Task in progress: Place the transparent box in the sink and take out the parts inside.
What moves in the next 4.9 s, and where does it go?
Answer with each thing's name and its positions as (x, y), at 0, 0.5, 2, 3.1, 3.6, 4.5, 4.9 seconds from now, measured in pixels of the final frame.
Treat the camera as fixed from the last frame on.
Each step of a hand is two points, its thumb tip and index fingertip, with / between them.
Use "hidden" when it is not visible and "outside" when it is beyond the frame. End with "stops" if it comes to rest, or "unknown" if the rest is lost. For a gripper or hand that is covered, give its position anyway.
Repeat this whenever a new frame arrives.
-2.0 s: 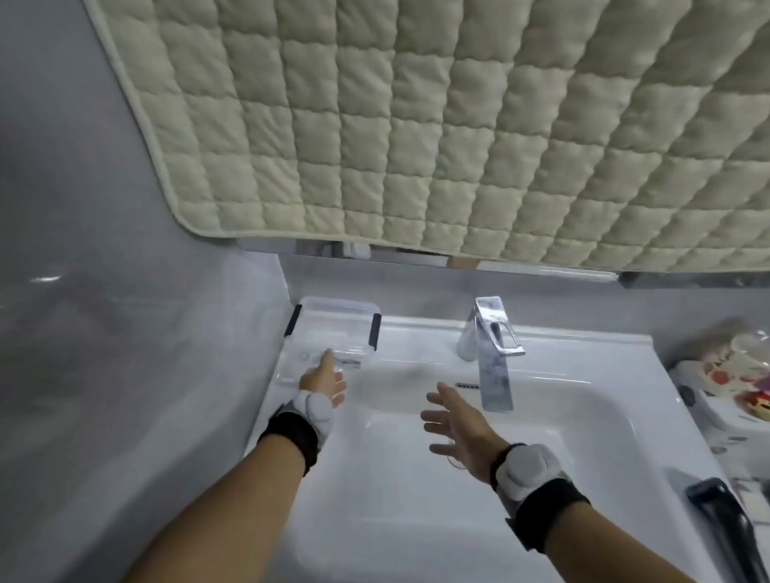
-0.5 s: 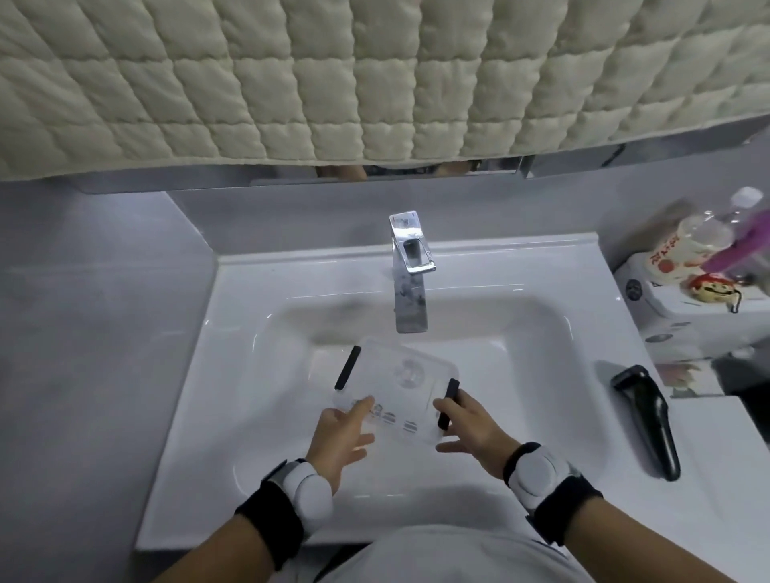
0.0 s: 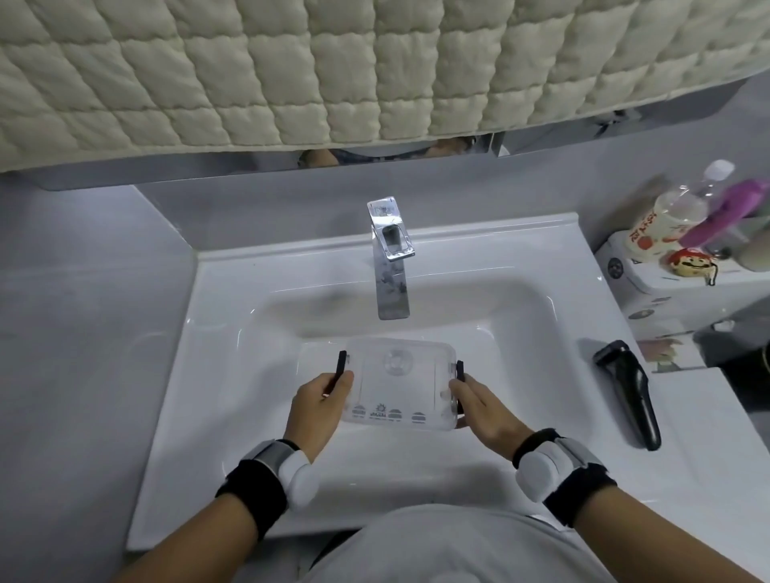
transparent plastic box with black latches: (399, 385) (403, 392) (366, 384) (386, 387) (388, 389) (384, 390) (379, 395)
transparent plastic lid: (399, 380) (399, 384) (226, 296) (224, 306) stops
round metal shaver foil cap: hidden hidden (396, 413) (415, 418) (418, 419) (405, 420) (403, 426)
left hand: (347, 373)/(349, 395) (398, 411)/(375, 346) (270, 311)/(216, 287) (365, 420)/(384, 409) (366, 420)/(362, 414) (361, 411)/(358, 401) (351, 401)/(357, 400)
right hand: (452, 381)/(439, 395) (457, 379)/(450, 406) (425, 367)/(409, 390) (446, 369)/(428, 392) (447, 377)/(440, 401) (440, 378)/(441, 402) (439, 385)/(439, 410)

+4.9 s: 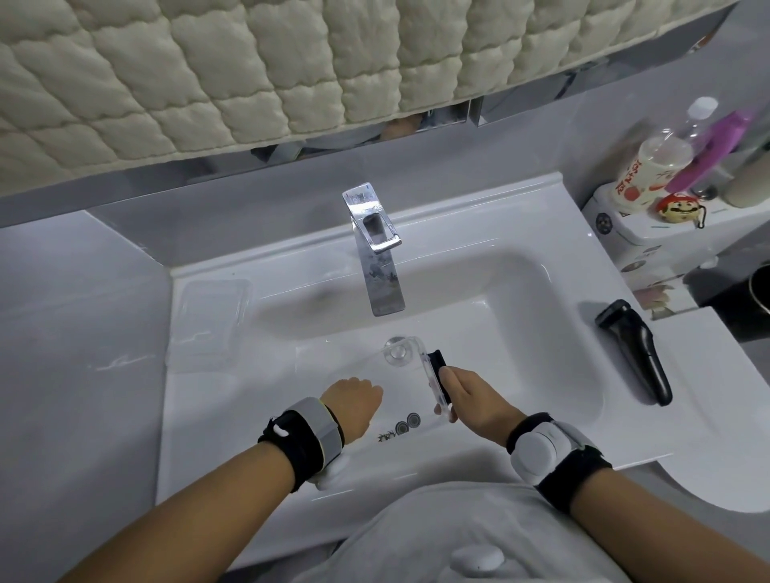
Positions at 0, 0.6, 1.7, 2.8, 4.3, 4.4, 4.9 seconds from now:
transparent plastic box with black latches: (385, 392) (408, 386) (408, 385) (409, 388) (415, 395) stops
round metal shaver foil cap: (414, 420) (429, 415) (427, 414) (439, 417) (444, 420) stops
round metal shaver foil cap: hidden hidden (415, 419) (425, 423) (364, 370) stops
left hand: (357, 401)/(364, 398) (321, 380)/(325, 386) (365, 370)/(369, 353) (417, 421)/(429, 412) (324, 412)/(326, 412) (322, 412)/(326, 411) (320, 393)/(317, 388)
right hand: (445, 372)/(448, 397) (467, 374)/(464, 399) (468, 372)/(454, 394) (464, 370)/(453, 394) (474, 381)/(464, 404) stops

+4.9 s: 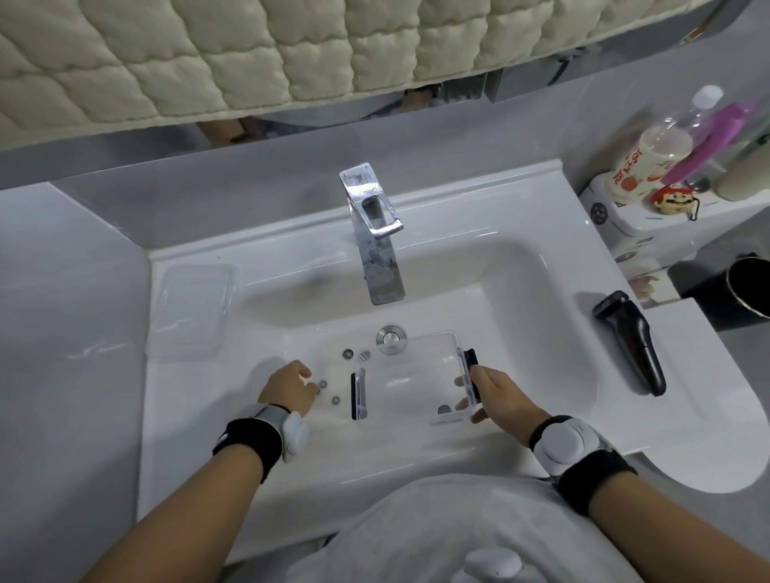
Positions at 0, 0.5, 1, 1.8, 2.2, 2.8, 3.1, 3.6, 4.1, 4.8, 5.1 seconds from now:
transparent plastic box with black latches: (413, 381) (404, 375) (401, 375) (408, 379) (409, 386) (418, 382) (446, 371) (528, 309) (565, 220) (551, 184) (553, 185)
round metal shaver foil cap: (444, 410) (435, 407) (428, 408) (308, 372) (311, 371) (319, 368) stops
left hand: (312, 383)/(308, 378) (423, 393)/(434, 384) (431, 405)/(432, 397) (315, 369)/(312, 376) (305, 373)/(297, 378) (361, 346)/(354, 368) (399, 349)/(378, 371) (478, 297)/(464, 317) (524, 210)/(512, 225) (523, 186)/(510, 192) (519, 185)/(496, 189)
right hand: (473, 369)/(462, 392) (467, 367)/(449, 384) (463, 369)/(444, 385) (469, 369)/(453, 386) (470, 378)/(454, 396) (487, 383)/(465, 395) (515, 371)/(491, 383) (605, 306)/(595, 309) (629, 213)/(616, 223) (608, 174)/(597, 186) (621, 177)/(605, 184)

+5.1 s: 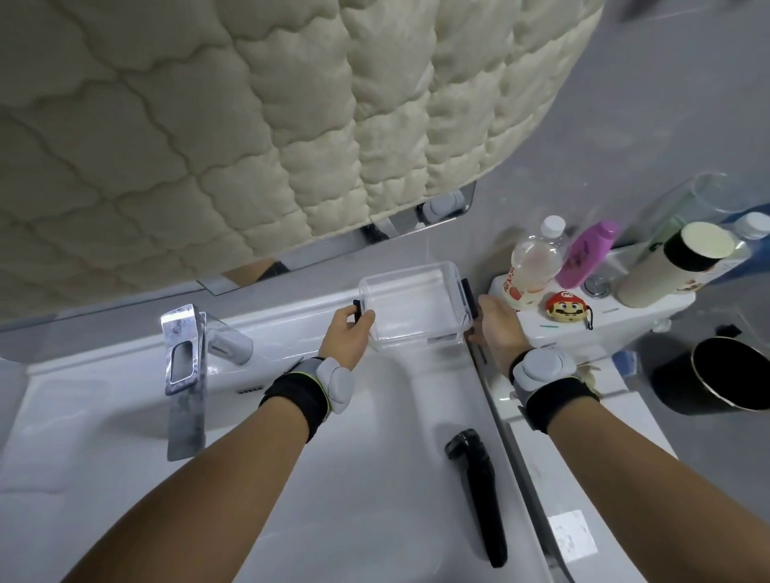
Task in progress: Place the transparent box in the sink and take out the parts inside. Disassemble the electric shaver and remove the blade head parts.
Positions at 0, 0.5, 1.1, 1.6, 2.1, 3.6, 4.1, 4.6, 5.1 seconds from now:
black electric shaver body: (482, 499) (482, 499) (446, 535) outside outside outside outside outside (503, 509)
black shaver head frame: (461, 444) (461, 444) (415, 477) (335, 543) (321, 575) (313, 575) (319, 573) (289, 522) (305, 518)
left hand: (370, 310)/(360, 308) (380, 378)/(357, 344) (366, 485)/(367, 453) (311, 552)/(341, 521) outside/(334, 556) (327, 570)/(336, 575) (332, 566)/(340, 571) (300, 523)/(307, 528) (312, 519)/(320, 522)
right hand: (479, 300)/(467, 305) (461, 429)/(474, 403) (416, 530)/(424, 470) outside/(339, 559) outside outside outside outside/(404, 568) (478, 509)/(491, 462)

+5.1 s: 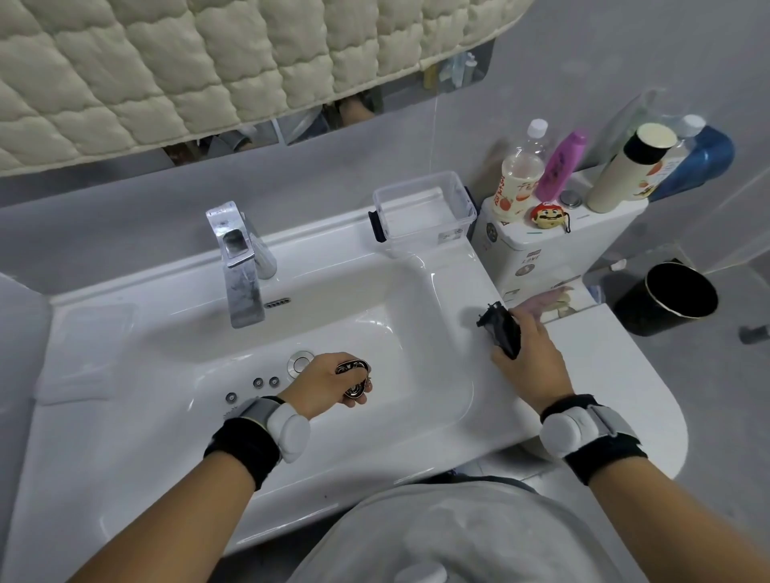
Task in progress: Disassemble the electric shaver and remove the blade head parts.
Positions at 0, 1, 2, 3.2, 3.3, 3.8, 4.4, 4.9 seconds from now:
black shaver head frame: (354, 377) (356, 377) (369, 385) (325, 374) (327, 374) (336, 374) (337, 374) (319, 375)
black three-ring blade retainer: hidden (358, 377) (374, 385) (387, 382) stops
small metal rotary cutter: hidden hidden hidden hidden hidden hidden (342, 365) (375, 351)
round metal shaver foil cap: hidden hidden hidden hidden hidden hidden (342, 366) (376, 353)
left hand: (362, 373)/(368, 376) (353, 346)/(376, 367) (353, 344)/(389, 373) (314, 348)/(338, 361) (318, 350)/(341, 360) (331, 351)/(344, 364) (332, 348)/(347, 365) (316, 355)/(321, 369)
right hand: (497, 353)/(504, 317) (486, 349)/(508, 312) (372, 394)/(379, 383) (381, 379)/(384, 373) (368, 376)/(370, 371) (343, 365)/(335, 353) (345, 364)/(342, 365) (378, 350)/(376, 351)

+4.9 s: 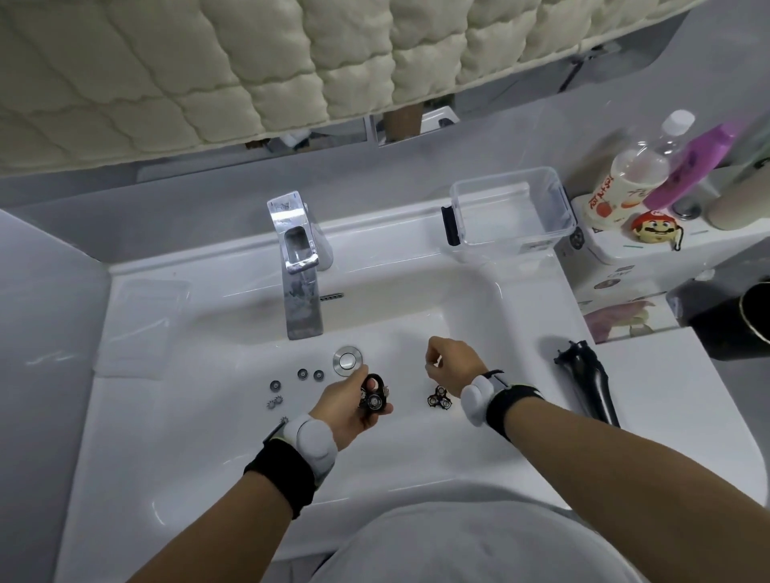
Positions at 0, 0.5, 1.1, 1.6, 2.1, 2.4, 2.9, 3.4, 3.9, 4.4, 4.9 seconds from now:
small metal rotary cutter: (430, 364) (417, 348) (374, 346) stops
round metal shaver foil cap: (430, 364) (424, 353) (429, 351) stops
small metal rotary cutter: hidden hidden hidden hidden (380, 401) (391, 392) (426, 358) (421, 360) (427, 358) (405, 362) (383, 365)
round metal shaver foil cap: hidden hidden hidden hidden (385, 396) (396, 389) (430, 360) (426, 363) (432, 360) (428, 366) (425, 364)
right hand: (433, 364)/(431, 364) (423, 348)/(433, 348) (420, 357)/(421, 356) (381, 402)/(379, 387) (386, 401)/(388, 396) (398, 391)/(400, 390) (433, 363)/(433, 358) (425, 363)/(428, 362) (432, 357)/(428, 357) (427, 365)/(436, 367) (437, 359)/(443, 353)

